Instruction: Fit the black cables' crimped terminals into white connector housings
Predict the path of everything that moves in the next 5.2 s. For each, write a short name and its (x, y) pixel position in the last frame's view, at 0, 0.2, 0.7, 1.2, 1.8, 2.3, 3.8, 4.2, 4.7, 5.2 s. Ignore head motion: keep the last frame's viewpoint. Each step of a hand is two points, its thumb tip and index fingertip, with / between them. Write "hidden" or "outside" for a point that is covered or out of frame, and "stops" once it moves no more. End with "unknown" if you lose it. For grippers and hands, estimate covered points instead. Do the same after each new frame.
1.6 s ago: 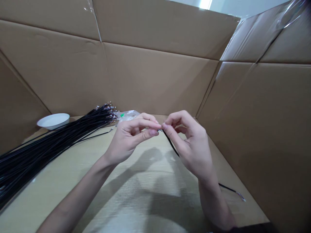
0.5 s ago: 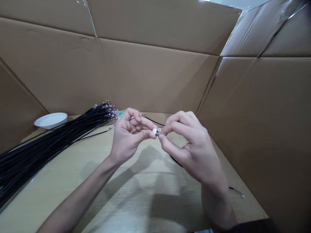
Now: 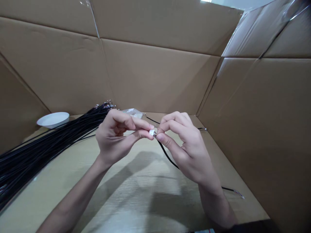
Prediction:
black cable with crimped wires: (175, 166) (182, 177) (173, 161) (183, 176) (173, 166) (166, 157) (187, 177) (184, 178) (184, 174) (179, 182)
white connector housing: (152, 133) (153, 136) (149, 131) (151, 132) (152, 134) (149, 130) (152, 134) (150, 138) (146, 136) (145, 130)
left hand: (152, 132)/(134, 131) (147, 138)/(137, 145) (152, 131)/(128, 134) (152, 134)/(130, 137) (149, 135)/(133, 147) (150, 132)/(131, 131) (156, 134)/(134, 126) (152, 141)/(132, 129) (149, 136)/(126, 124) (151, 132)/(130, 118)
right hand: (158, 134)/(159, 140) (157, 137)/(158, 143) (158, 133)/(160, 138) (156, 135)/(159, 141) (158, 132)/(157, 137) (157, 128)/(157, 133) (159, 138)/(164, 143) (156, 139)/(160, 146) (151, 134)/(154, 143) (149, 137)/(143, 137)

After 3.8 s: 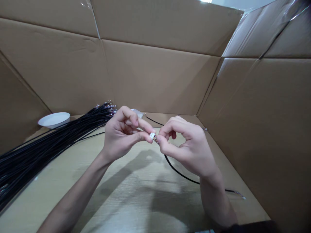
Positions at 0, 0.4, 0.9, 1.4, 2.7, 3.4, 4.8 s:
black cable with crimped wires: (186, 178) (183, 179) (183, 175) (179, 184) (182, 174) (182, 173) (180, 170)
white connector housing: (152, 136) (150, 140) (145, 138) (145, 132) (145, 119) stops
left hand: (156, 135)/(134, 128) (152, 142)/(132, 130) (149, 138)/(126, 126) (151, 133)/(130, 120) (140, 135)/(130, 118) (139, 124)/(141, 127) (144, 125)/(148, 122)
right hand: (159, 139)/(164, 145) (156, 140)/(160, 147) (151, 136)/(154, 145) (149, 138)/(143, 139) (148, 137)/(152, 135) (147, 137)/(151, 134) (148, 129)/(147, 126)

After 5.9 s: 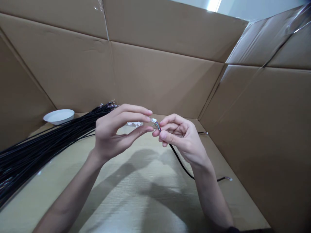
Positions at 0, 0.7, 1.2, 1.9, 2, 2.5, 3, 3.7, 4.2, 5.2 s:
black cable with crimped wires: (189, 174) (170, 146) (205, 157) (207, 151) (203, 157) (209, 191) (213, 190) (214, 185) (232, 191) (215, 190)
white connector housing: (154, 120) (153, 117) hidden hidden hidden (148, 126) (154, 124) (161, 128) (164, 135) (154, 125)
left hand: (151, 130)/(153, 122) (146, 128)/(151, 129) (154, 129)/(154, 130) (152, 124)/(147, 132) (151, 125)/(147, 132) (153, 128)/(152, 123) (160, 129)/(144, 116) (163, 133)/(137, 126) (163, 137)/(146, 126) (158, 129)/(148, 121)
right hand: (158, 137)/(160, 128) (158, 126)/(160, 121) (159, 131)/(166, 132) (153, 134)/(150, 137) (152, 136)/(149, 135) (154, 129)/(154, 134) (160, 129)/(160, 134) (170, 128)/(168, 134) (169, 137)/(169, 143) (155, 131)/(159, 128)

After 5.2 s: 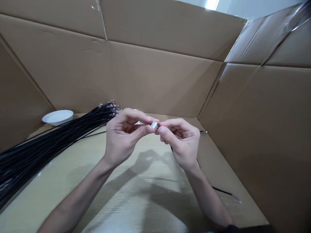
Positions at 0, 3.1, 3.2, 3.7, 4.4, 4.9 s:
black cable with crimped wires: (202, 131) (180, 118) (182, 116) (204, 114) (203, 139) (197, 144)
left hand: (158, 129)/(148, 121) (141, 124)/(137, 120) (141, 123)/(136, 119) (138, 118)/(133, 118) (140, 138)/(138, 147) (124, 121)/(116, 126)
right hand: (155, 131)/(159, 128) (174, 117)/(174, 119) (176, 114)/(176, 117) (202, 112)/(200, 117) (204, 134)/(203, 146) (195, 137)/(196, 149)

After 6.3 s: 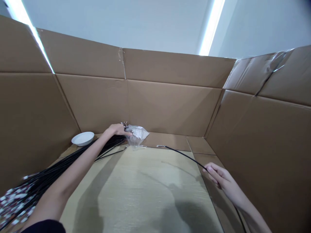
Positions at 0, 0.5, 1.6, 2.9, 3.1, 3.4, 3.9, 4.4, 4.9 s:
black cable with crimped wires: (208, 171) (197, 168) (160, 165) (162, 163) (163, 164) (164, 165) (163, 170) (165, 168) (167, 169)
white connector housing: hidden hidden hidden (137, 143) (139, 145) (141, 148) (145, 153) (150, 149) (153, 152)
left hand: (133, 128)/(125, 131) (142, 133)/(135, 144) (155, 147)/(147, 163) (139, 146)/(141, 133) (145, 153)/(148, 148) (149, 154)/(150, 153) (150, 153)/(149, 157) (154, 148)/(148, 150) (159, 152)/(153, 151)
right hand: (207, 165)/(208, 176) (193, 159)/(193, 169) (156, 165)/(156, 163) (154, 149)/(153, 157) (154, 149)/(154, 157) (155, 149)/(154, 157) (154, 152)/(158, 153) (157, 149)/(164, 153) (158, 154)/(165, 156)

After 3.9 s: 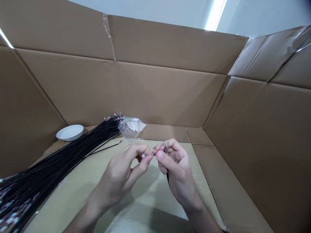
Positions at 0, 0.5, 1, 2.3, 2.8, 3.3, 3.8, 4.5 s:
black cable with crimped wires: (168, 178) (170, 174) (173, 176) (173, 174) (173, 175) (174, 173) (173, 174) (170, 177)
white connector housing: (143, 156) (149, 151) (154, 155) (155, 150) (157, 149) (158, 153) stops
left hand: (149, 157)/(149, 161) (156, 151)/(147, 151) (162, 155)/(153, 153) (159, 153)/(152, 149) (161, 152)/(155, 147) (166, 163)/(150, 150) (166, 162)/(150, 155) (164, 160)/(148, 152)
right hand: (155, 154)/(160, 154) (159, 150)/(168, 153) (160, 156)/(169, 158) (161, 153)/(169, 158) (161, 152)/(168, 157) (161, 154)/(170, 157) (160, 156)/(169, 159) (161, 153)/(171, 152)

